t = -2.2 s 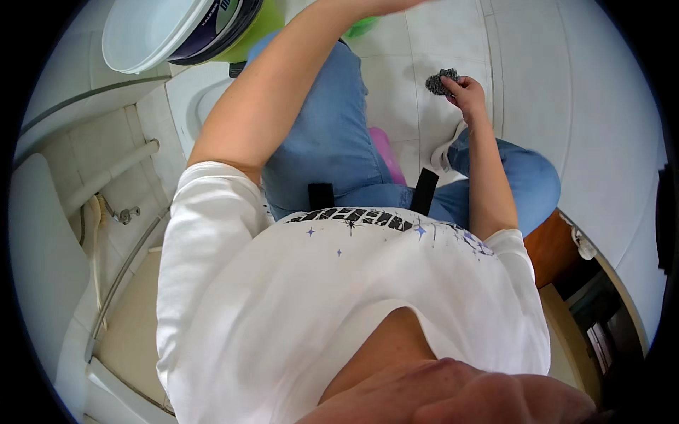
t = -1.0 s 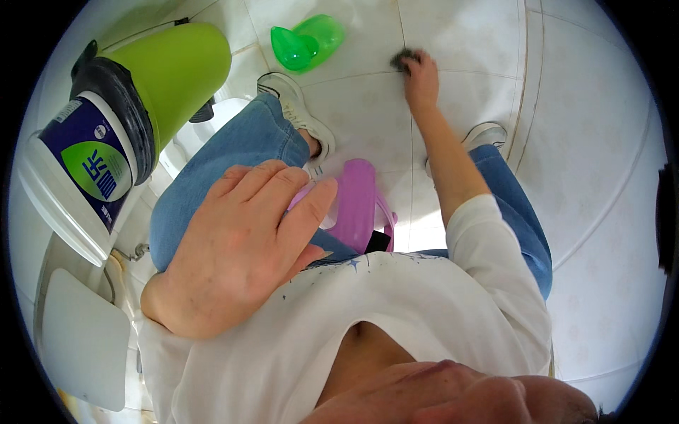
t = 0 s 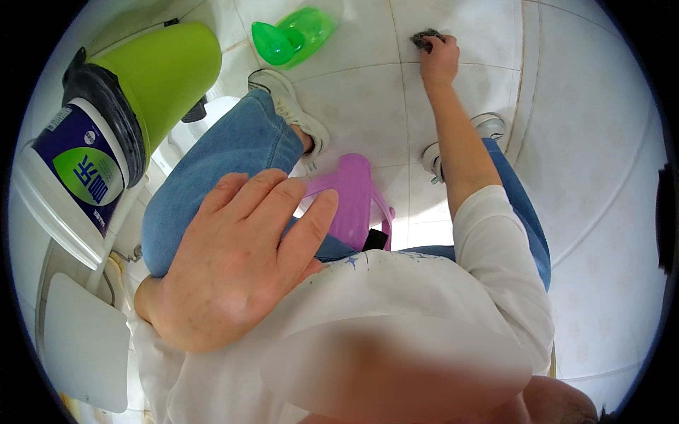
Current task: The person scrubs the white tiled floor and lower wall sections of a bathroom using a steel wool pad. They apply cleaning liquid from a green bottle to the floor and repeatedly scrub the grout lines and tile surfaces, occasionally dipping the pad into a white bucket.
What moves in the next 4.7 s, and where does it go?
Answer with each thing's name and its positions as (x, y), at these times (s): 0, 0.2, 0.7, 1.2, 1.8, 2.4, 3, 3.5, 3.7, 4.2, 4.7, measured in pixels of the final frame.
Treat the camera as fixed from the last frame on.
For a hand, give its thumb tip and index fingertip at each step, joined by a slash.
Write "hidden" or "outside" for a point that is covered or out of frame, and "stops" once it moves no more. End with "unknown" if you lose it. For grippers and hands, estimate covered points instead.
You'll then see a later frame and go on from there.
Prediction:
steel wool pad: (426, 40) (374, 76) (458, 62) (511, 75) (375, 54) (398, 52) (398, 27) (398, 44) (394, 8) (387, 107) (407, 99)
green detergent pump bottle: (296, 37) (296, 37) (296, 37) (296, 37) (296, 37) (296, 37) (296, 37) (296, 37) (296, 37) (306, 34) outside
left hand: (298, 272)/(331, 198) (305, 270)/(341, 199) (315, 265)/(354, 192) (309, 247)/(340, 176) (312, 269)/(344, 193) (293, 277)/(318, 206) (297, 280)/(325, 212) (297, 276)/(325, 210) (294, 231)/(303, 156) (307, 43)/(266, 54) outside
right hand: (423, 49)/(424, 39) (381, 84)/(375, 75) (451, 70)/(457, 59) (499, 82)/(515, 75) (378, 69)/(372, 43) (401, 72)/(391, 46) (402, 46)/(395, 20) (399, 61)/(394, 37) (391, 24)/(393, 4) (379, 115)/(387, 100) (396, 107)/(409, 96)

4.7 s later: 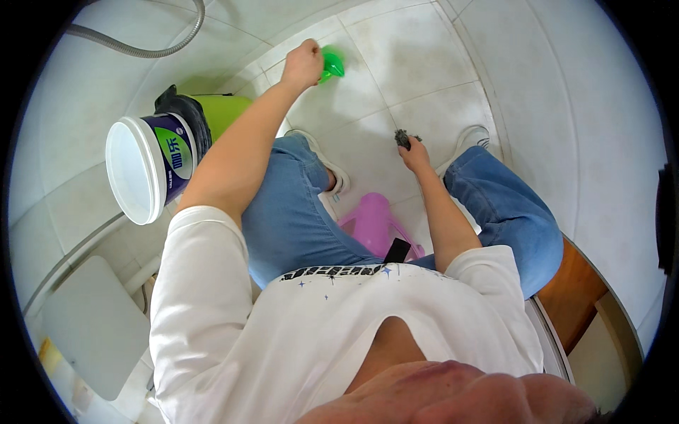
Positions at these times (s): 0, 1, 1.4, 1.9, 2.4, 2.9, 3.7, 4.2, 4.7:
steel wool pad: (405, 139) (392, 137) (398, 135) (432, 94) (494, 109) (485, 125) (471, 120) (454, 113) (422, 80)
green detergent pump bottle: (330, 65) (319, 91) (321, 92) (330, 86) (349, 60) (354, 59) (269, 79) (260, 79) (260, 79)
left hand: (318, 57)/(320, 51) (327, 148)/(329, 131) (334, 154)/(332, 141) (360, 139)/(352, 131) (345, 30)/(339, 43) (335, 31)/(336, 48) (243, 60)/(226, 65) (321, 164)/(318, 134) (290, 199)/(302, 150)
right hand: (398, 147)/(407, 137) (387, 145)/(393, 140) (393, 143)/(399, 136) (428, 104)/(431, 98) (492, 122)/(494, 102) (486, 143)/(489, 116) (474, 138)/(474, 122) (459, 123)/(461, 108) (422, 88)/(424, 73)

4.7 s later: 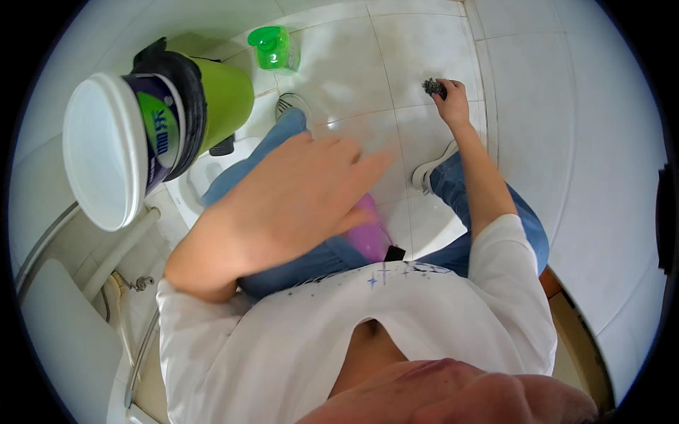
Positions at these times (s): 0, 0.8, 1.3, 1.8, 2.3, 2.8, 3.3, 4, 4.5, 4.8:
steel wool pad: (436, 89) (386, 97) (385, 84) (378, 56) (374, 29) (377, 50) (391, 92) (395, 113) (383, 66) (396, 117)
left hand: (354, 217)/(380, 164) (314, 153)/(326, 96) (319, 163)/(333, 104) (325, 159)/(334, 102) (326, 161)/(336, 106) (321, 169)/(336, 110) (320, 169)/(333, 110) (329, 174)/(343, 112) (348, 170)/(359, 116) (338, 177)/(358, 118)
right hand: (435, 96)/(440, 83) (394, 98)/(388, 88) (391, 94)/(383, 79) (389, 67)/(380, 54) (382, 44)/(375, 30) (386, 61)/(375, 46) (398, 101)/(390, 85) (398, 122)/(393, 105) (389, 79)/(383, 64) (400, 126)/(395, 110)

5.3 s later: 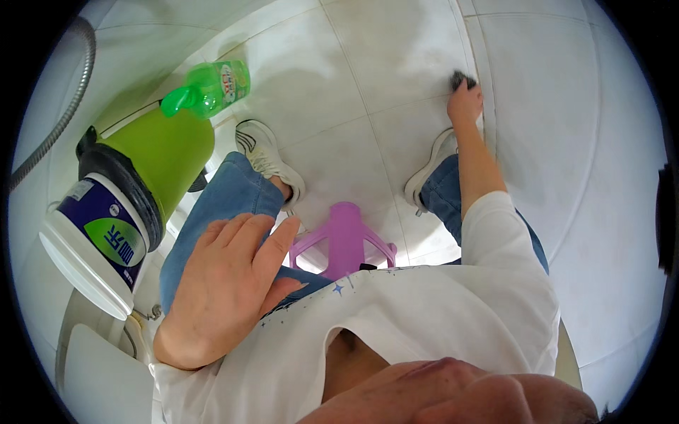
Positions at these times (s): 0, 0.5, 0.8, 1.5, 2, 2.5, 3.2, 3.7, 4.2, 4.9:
steel wool pad: (462, 82) (446, 41) (465, 71) (471, 96) (461, 50) (466, 60) (467, 71) (468, 91) (470, 27) (464, 53)
left hand: (287, 280)/(292, 224) (288, 245)/(287, 186) (291, 245)/(296, 183) (284, 264)/(295, 198) (297, 245)/(303, 183) (297, 243)/(299, 182) (290, 255)/(293, 191) (300, 263)/(313, 199) (304, 271)/(314, 210) (291, 263)/(292, 200)
right hand: (455, 91)/(464, 82) (449, 54)/(453, 48) (464, 81)/(472, 68) (460, 108)/(463, 93) (455, 58)/(460, 49) (460, 75)/(464, 62) (467, 86)/(469, 65) (470, 102)/(472, 86) (476, 36)/(472, 28) (459, 63)/(462, 48)

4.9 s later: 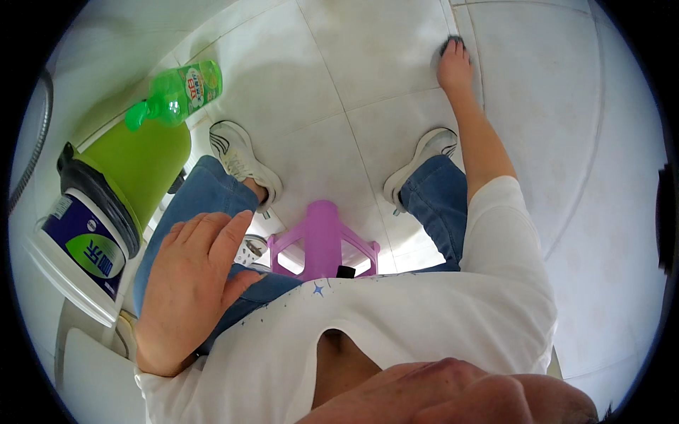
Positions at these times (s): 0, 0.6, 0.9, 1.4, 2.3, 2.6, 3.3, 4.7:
steel wool pad: (453, 47) (454, 57) (443, 9) (368, 23) (407, 27) (377, 47) (378, 54) outside
left hand: (249, 279)/(245, 219) (244, 267)/(242, 207) (241, 268)/(235, 207) (236, 270)/(232, 209) (247, 288)/(249, 229) (249, 290)/(249, 231) (254, 294)/(257, 232) (245, 285)/(237, 230)
right hand: (447, 57)/(452, 41) (451, 69)/(456, 51) (437, 19)/(438, 5) (373, 37)/(368, 21) (400, 44)/(401, 26) (376, 64)/(371, 43) (381, 69)/(374, 49) (402, 2)/outside

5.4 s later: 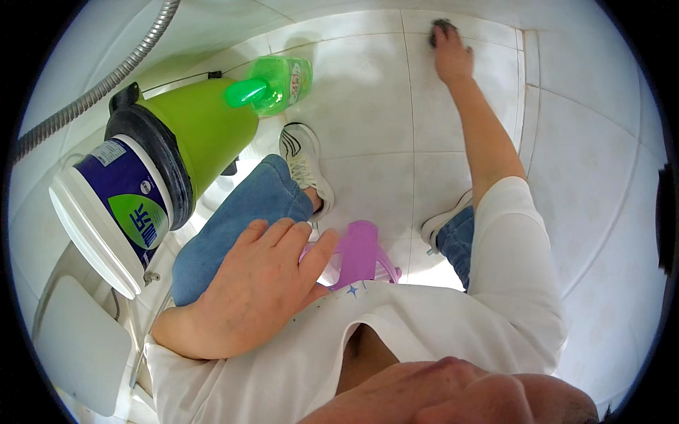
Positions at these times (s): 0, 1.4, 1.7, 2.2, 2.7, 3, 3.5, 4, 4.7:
steel wool pad: (441, 33) (402, 39) (410, 69) (397, 50) (379, 37) (458, 43) (410, 20) (363, 40) (380, 81)
left hand: (321, 291)/(331, 241) (328, 288)/(339, 236) (325, 289)/(335, 237) (321, 295)/(336, 241) (322, 289)/(334, 235) (316, 298)/(331, 244) (313, 282)/(325, 225) (321, 284)/(338, 225) (332, 294)/(353, 239)
right hand: (439, 49)/(435, 30) (405, 56)/(398, 37) (407, 82)/(404, 66) (396, 66)/(393, 51) (388, 51)/(380, 34) (452, 56)/(455, 39) (428, 33)/(413, 14) (373, 54)/(368, 40) (391, 102)/(375, 81)

